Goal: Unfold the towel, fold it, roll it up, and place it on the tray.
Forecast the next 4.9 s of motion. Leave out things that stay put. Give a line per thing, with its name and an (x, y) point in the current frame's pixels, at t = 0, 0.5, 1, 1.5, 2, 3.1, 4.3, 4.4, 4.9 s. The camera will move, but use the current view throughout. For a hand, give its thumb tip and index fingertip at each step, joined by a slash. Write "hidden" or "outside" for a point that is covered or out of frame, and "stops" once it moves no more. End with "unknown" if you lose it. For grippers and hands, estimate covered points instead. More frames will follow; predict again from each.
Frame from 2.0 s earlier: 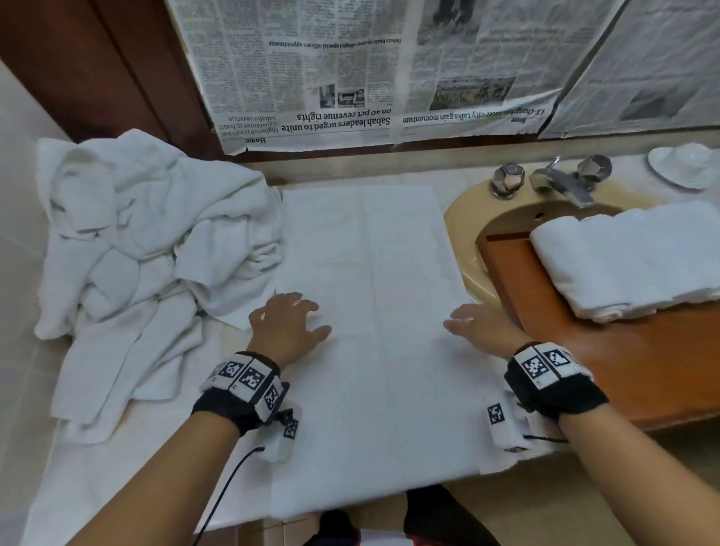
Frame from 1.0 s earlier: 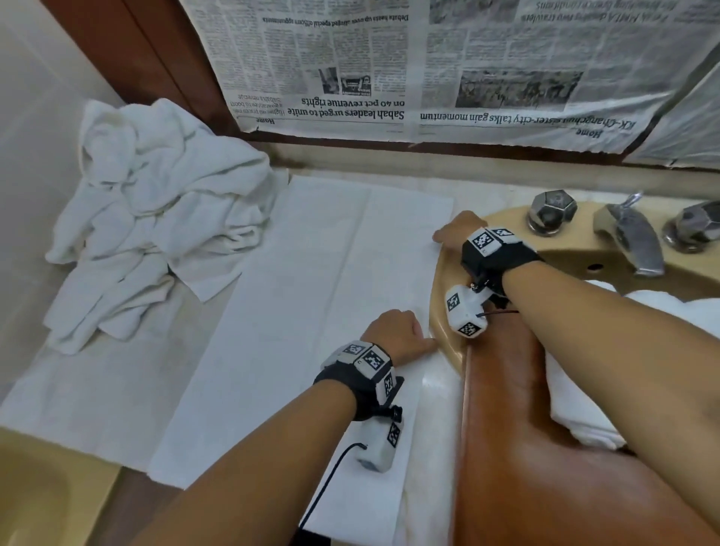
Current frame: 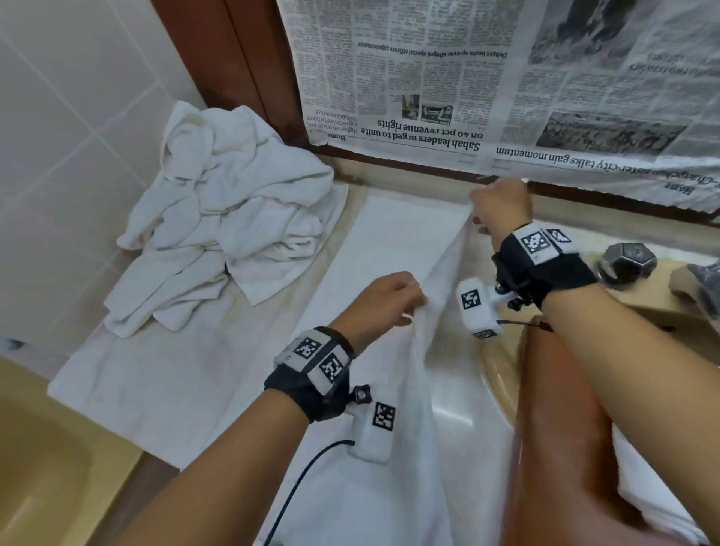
white towel: (377, 355) (347, 351) (363, 324) (368, 319) (369, 319) (364, 345) (356, 357) (354, 356) (351, 353)
left hand: (420, 298)/(413, 303) (304, 316)/(301, 325) (337, 265)/(325, 279) (329, 251)/(325, 262) (333, 265)/(322, 268) (334, 332)/(315, 342) (314, 410)/(334, 394) (301, 416)/(331, 390) (239, 471)/(241, 451)
right hand: (474, 197)/(472, 201) (374, 268)/(374, 261) (407, 216)/(413, 199) (414, 206)/(418, 209) (426, 217)/(421, 208) (374, 270)/(390, 239) (384, 306)/(409, 274) (385, 304)/(409, 273) (400, 293)/(420, 262)

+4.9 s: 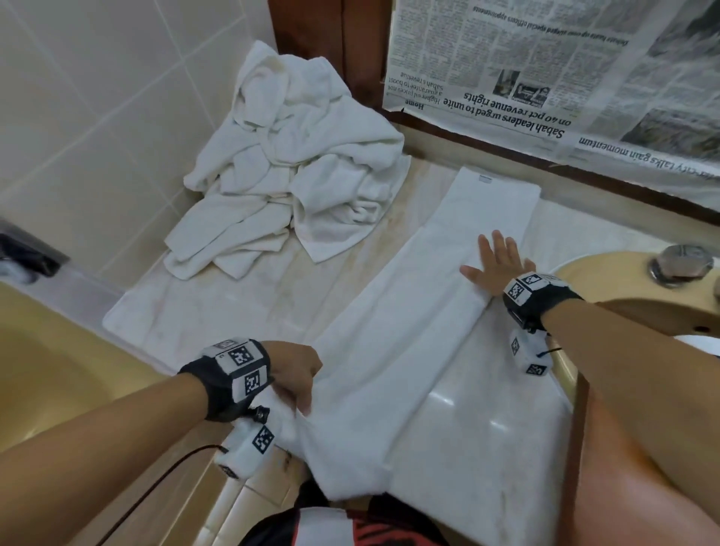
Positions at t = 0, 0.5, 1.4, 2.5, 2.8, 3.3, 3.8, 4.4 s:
white towel: (405, 321) (416, 320) (421, 302) (433, 291) (433, 289) (430, 293) (416, 302) (412, 307)
left hand: (313, 416)/(307, 399) (360, 309)/(351, 313) (388, 255)/(380, 264) (427, 216)/(421, 222) (448, 230)/(464, 209) (436, 239)/(438, 211) (406, 281)/(406, 251) (378, 322)/(386, 286)
right hand: (460, 269)/(479, 241) (460, 272)/(483, 245) (446, 244)/(442, 221) (436, 256)/(454, 208) (440, 258)/(461, 217) (449, 272)/(464, 238) (424, 276)/(449, 247) (411, 294)/(428, 262)

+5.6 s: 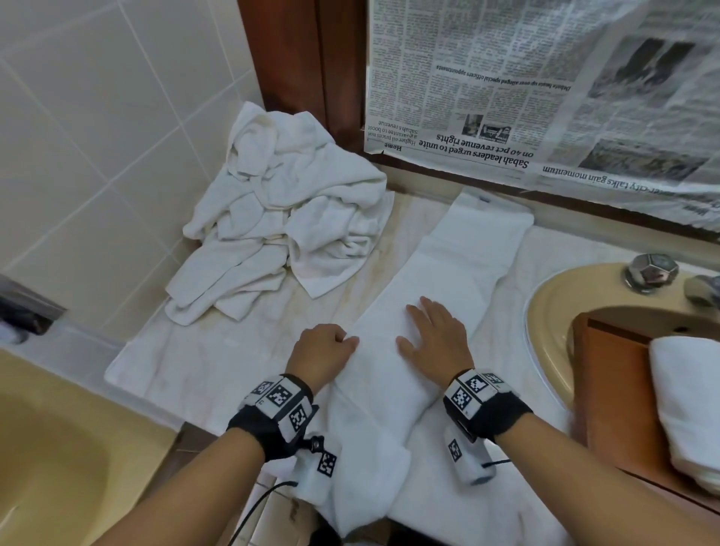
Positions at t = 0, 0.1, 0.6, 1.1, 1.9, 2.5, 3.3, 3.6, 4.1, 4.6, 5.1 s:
white towel: (403, 338) (402, 333) (401, 330) (404, 323) (410, 333) (412, 334) (425, 323) (426, 321) (431, 319) (420, 321) (421, 319)
left hand: (351, 337)/(338, 353) (336, 339)/(326, 354) (379, 299)/(370, 308) (378, 292)/(365, 290) (363, 339)/(353, 320) (362, 385)/(347, 380) (300, 383)/(299, 386) (291, 382)/(295, 380) (385, 328)/(371, 334) (366, 322)/(360, 313) (395, 283)/(393, 284)
right hand: (398, 335)/(409, 302) (400, 336)/(409, 304) (404, 342)/(410, 308) (410, 324)/(418, 296) (434, 320)/(441, 290) (405, 350)/(413, 315) (424, 334)/(421, 303) (425, 339)/(410, 307) (399, 353)/(405, 316) (405, 340)/(427, 301) (406, 345)/(426, 299)

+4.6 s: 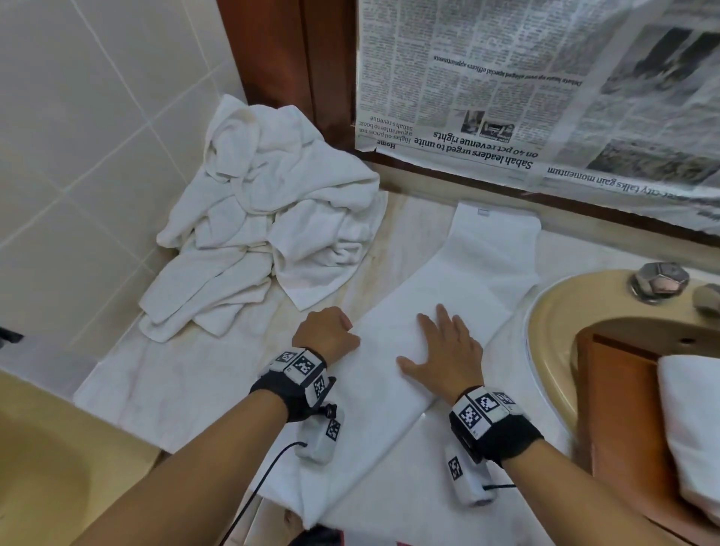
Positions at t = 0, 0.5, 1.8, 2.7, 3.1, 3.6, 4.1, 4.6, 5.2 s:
white towel: (414, 335) (415, 333) (429, 327) (441, 310) (436, 303) (436, 315) (437, 317) (433, 329) (421, 320)
left hand: (357, 337)/(350, 326) (388, 293)/(385, 296) (356, 335)/(361, 315) (378, 435)/(348, 380) (337, 397)/(334, 377) (322, 421)/(312, 428) (338, 390)/(326, 375) (317, 350)/(295, 353) (303, 336)/(295, 335)
right hand: (399, 356)/(422, 313) (399, 362)/(421, 311) (440, 330)/(463, 295) (391, 341)/(417, 302) (390, 332)/(417, 299) (387, 337)/(417, 303) (383, 351)/(414, 315) (375, 369)/(406, 325) (401, 308)/(392, 284)

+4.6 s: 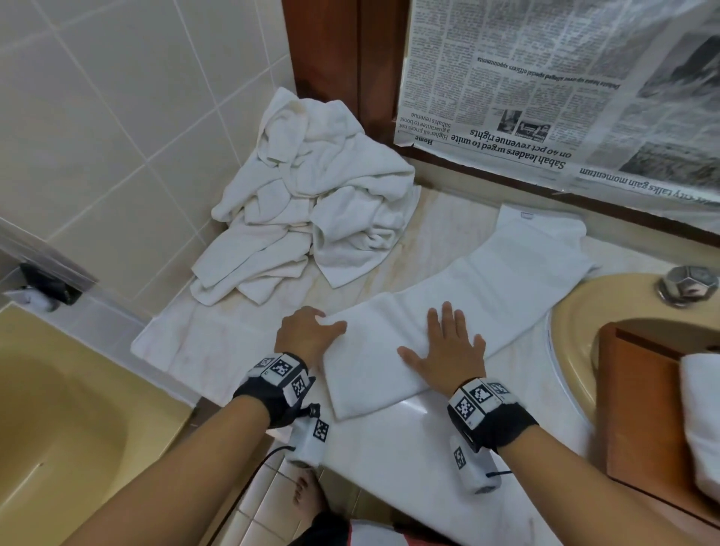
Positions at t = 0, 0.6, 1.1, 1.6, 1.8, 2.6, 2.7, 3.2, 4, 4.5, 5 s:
white towel: (459, 311) (448, 304) (451, 302) (453, 300) (452, 300) (449, 306) (450, 309) (446, 313) (456, 325) (470, 342) (476, 334)
left hand: (350, 320)/(329, 323) (336, 310)/(328, 309) (366, 290)/(359, 298) (362, 295)/(355, 293) (333, 311)/(327, 306) (357, 355)/(368, 320) (357, 355)/(367, 320) (362, 380)/(369, 333) (362, 392)/(368, 345) (399, 416)/(390, 367) (429, 416)/(409, 362)
right hand: (402, 345)/(433, 308) (428, 292)/(421, 271) (426, 274)/(414, 273) (415, 276)/(415, 259) (373, 314)/(390, 287) (381, 327)/(396, 295) (384, 326)/(397, 294) (392, 381)/(417, 344) (408, 419)/(434, 382) (414, 468)/(444, 430) (468, 462)/(458, 451)

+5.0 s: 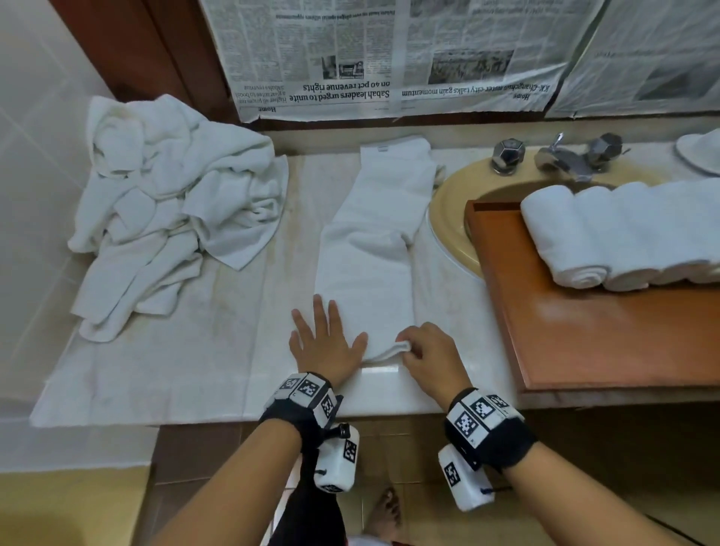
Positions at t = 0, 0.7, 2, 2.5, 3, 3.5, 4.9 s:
left hand: (364, 333)/(331, 301) (352, 352)/(347, 345) (336, 366)/(334, 359) (340, 354)/(339, 346) (346, 328)/(328, 331) (350, 368)/(350, 344) (350, 374)/(359, 348)
right hand: (406, 349)/(395, 346) (411, 345)/(416, 347) (414, 373)/(406, 362) (413, 357)/(410, 351) (424, 334)/(418, 332) (403, 376)/(405, 355) (416, 372)/(402, 348)

